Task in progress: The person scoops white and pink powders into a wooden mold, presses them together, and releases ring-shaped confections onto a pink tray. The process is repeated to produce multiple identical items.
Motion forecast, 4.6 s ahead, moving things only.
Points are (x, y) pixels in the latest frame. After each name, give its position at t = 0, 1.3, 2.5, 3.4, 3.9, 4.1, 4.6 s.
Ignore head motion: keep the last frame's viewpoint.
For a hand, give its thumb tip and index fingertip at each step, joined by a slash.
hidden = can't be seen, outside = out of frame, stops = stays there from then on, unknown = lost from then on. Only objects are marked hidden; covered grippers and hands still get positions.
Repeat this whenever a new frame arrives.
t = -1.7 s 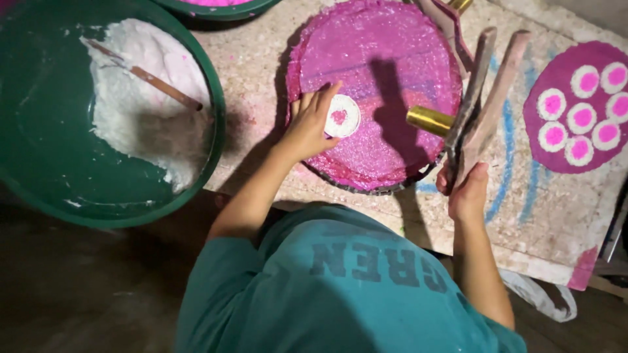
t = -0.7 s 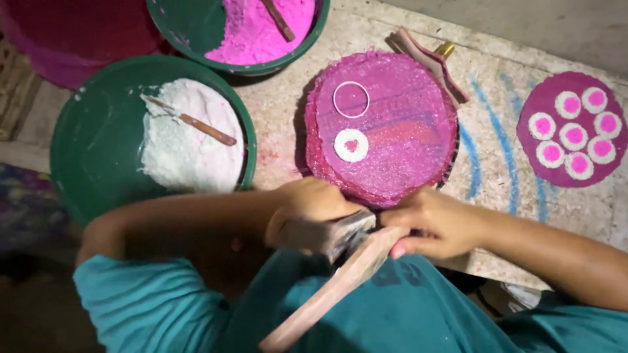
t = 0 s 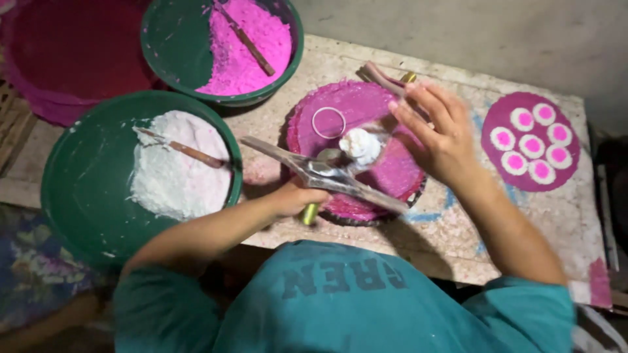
wooden dough press with brass nozzle: (334, 172) (74, 200) (30, 192) (215, 164) (177, 138) (141, 132) (23, 123)
wooden-handled knife with white dough: (182, 148) (145, 162) (165, 189) (205, 176) (152, 135) (185, 172) (167, 186)
left hand: (329, 196)/(333, 191) (104, 198)/(66, 187) (51, 182)/outside (229, 172)/(223, 141) (183, 126)/(155, 107) (157, 135)/(116, 109) (54, 130)/(27, 114)
right hand: (399, 138)/(399, 111) (170, 169)/(157, 155) (203, 188)/(196, 182) (244, 187)/(247, 177) (230, 164)/(198, 135) (228, 187)/(210, 165) (200, 196)/(183, 183)

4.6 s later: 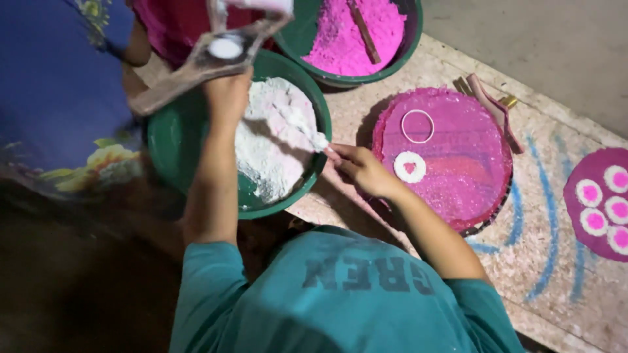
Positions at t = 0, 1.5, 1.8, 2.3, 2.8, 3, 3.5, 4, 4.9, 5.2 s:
wooden dough press with brass nozzle: (228, 44) (509, 222) (533, 230) (535, 216) (507, 187) (470, 185) (460, 159) (464, 155) (505, 149) (535, 165)
thin white guide ring: (417, 126) (417, 126) (417, 126) (442, 142) (492, 122) (492, 122) (492, 122) (492, 122) (492, 122) (489, 132)
wooden-handled knife with white dough: (319, 142) (329, 104) stops
round pink mesh tray: (444, 159) (455, 153) (456, 158) (463, 159) stops
left hand: (249, 59)/(231, 37) (416, 113)/(402, 90) (398, 129)/(387, 117) (419, 167)/(423, 162) (460, 145)/(445, 105) (434, 99)/(484, 107) (405, 89)/(419, 93) (417, 91)/(426, 96) (438, 104)/(453, 106) (421, 184)/(431, 180)
right hand: (335, 161)/(320, 144) (474, 266)/(483, 239) (492, 262)/(499, 239) (494, 248)/(503, 226) (523, 239)/(485, 210) (512, 210)/(462, 224) (491, 169)/(466, 200) (489, 167)/(481, 189) (526, 169)/(508, 181) (564, 203)/(510, 188)

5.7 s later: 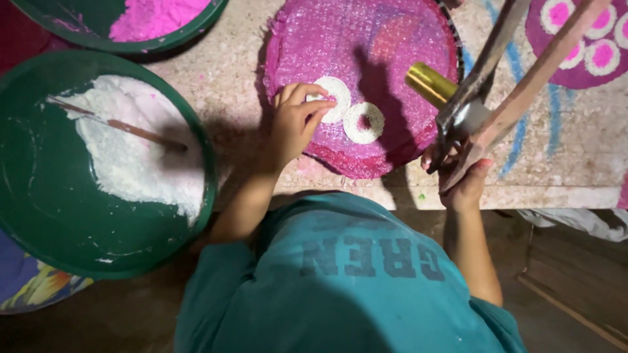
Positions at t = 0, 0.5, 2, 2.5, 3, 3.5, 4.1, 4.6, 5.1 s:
wooden dough press with brass nozzle: (471, 120) (474, 127) (477, 136) (467, 134) (475, 134) (477, 125) (358, 108) (316, 73) (325, 59)
thin white guide ring: (329, 99) (337, 102) (335, 100) (333, 105) (324, 81) (307, 85) stops
left hand: (327, 116)/(331, 111) (328, 126)/(340, 122) (333, 115)/(335, 112) (328, 130)/(325, 66) (327, 113)/(314, 45) (299, 99)/(298, 68) (260, 45)/(303, 11) (203, 15)/(235, 27) (220, 3)/(249, 18)
right hand: (492, 167)/(452, 140) (492, 172)/(450, 154) (487, 187)/(451, 159) (484, 180)/(443, 155) (487, 180)/(449, 147) (489, 171)/(452, 142) (404, 112)/(381, 141) (347, 79)/(355, 94) (351, 72)/(364, 77)

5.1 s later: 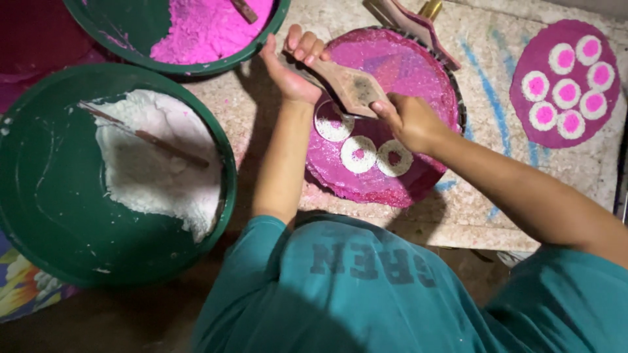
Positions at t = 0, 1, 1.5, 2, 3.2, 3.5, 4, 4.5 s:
wooden dough press with brass nozzle: (353, 90) (485, 125) (449, 131) (351, 285) (43, 204) (39, 203) (37, 196) (121, 172)
thin white guide ring: (334, 121) (338, 119) (335, 67) stops
wooden-handled knife with white dough: (144, 136) (144, 136) (144, 136) (144, 136) (107, 109) (112, 95) (139, 161) (206, 152)
left hand: (270, 35)/(291, 49) (340, 144)/(339, 84) (408, 156)/(434, 94) (345, 275)/(347, 262) (88, 208)/(75, 197) (88, 209)/(76, 201) (82, 201)/(61, 193) (147, 170)/(105, 137)
right hand: (376, 104)/(384, 110) (510, 159)/(467, 157) (459, 194)/(445, 189) (406, 309)/(391, 265) (136, 123)/(139, 117) (145, 98)/(139, 87) (163, 172)/(146, 161) (229, 150)/(222, 148)

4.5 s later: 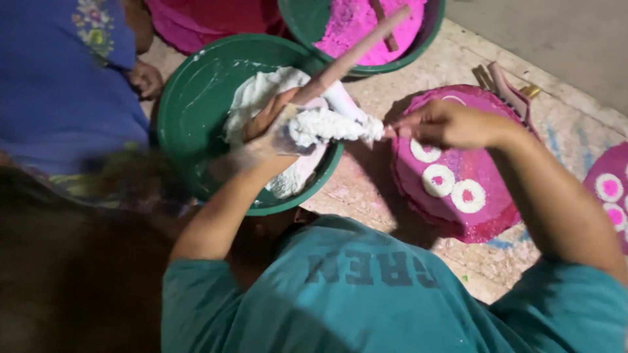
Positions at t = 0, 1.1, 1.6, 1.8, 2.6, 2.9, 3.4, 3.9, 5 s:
wooden dough press with brass nozzle: (294, 123) (271, 90) (287, 76) (288, 62) (274, 74) (227, 89) (430, 164) (482, 208) (538, 206)
thin white guide ring: (452, 102) (452, 102) (452, 102) (452, 102) (452, 102) (452, 102) (452, 102) (452, 102) (446, 140)
wooden-handled knife with white dough: (368, 129) (370, 89) (351, 86) (330, 97) (347, 87) (312, 108) (292, 115) stops
left hand: (312, 128)/(299, 92) (296, 93)/(288, 70) (304, 77)/(279, 32) (297, 57)/(272, 24) (259, 120)/(267, 94) (247, 115)/(250, 102) (406, 184)/(419, 162) (466, 215)/(472, 205) (428, 164)/(443, 155)
right hand: (400, 131)/(385, 130) (411, 119)/(399, 96) (368, 117)/(361, 94) (349, 124)/(342, 100) (380, 109)/(371, 96) (326, 125)/(316, 92) (535, 178)/(564, 122) (510, 248)/(514, 201) (515, 252)/(516, 235)

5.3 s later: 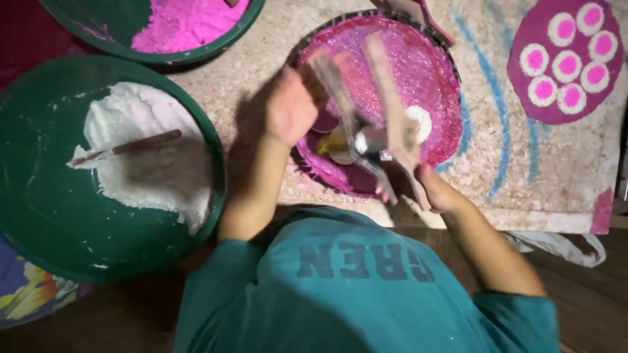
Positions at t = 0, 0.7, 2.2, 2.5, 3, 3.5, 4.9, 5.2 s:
wooden dough press with brass nozzle: (378, 140) (331, 92) (446, 94) (479, 111) (493, 135) (476, 119) (333, 80) (330, 89)
thin white guide ring: (315, 101) (309, 117) (308, 111) (319, 101) (333, 72) (329, 94) (323, 111) (323, 111)
left hand: (286, 69)/(329, 44) (218, 28)/(239, 20) (305, 136)/(306, 70) (314, 125)/(313, 59) (290, 79)/(291, 52) (323, 118)/(327, 114) (237, 22)/(263, 34) (239, 31)/(263, 43)
right hand: (424, 170)/(381, 175) (368, 100)/(364, 135) (499, 129)/(445, 121) (521, 152)/(464, 150) (520, 177)/(470, 165) (509, 160)/(450, 147) (359, 88)/(372, 101) (357, 96)/(368, 114)

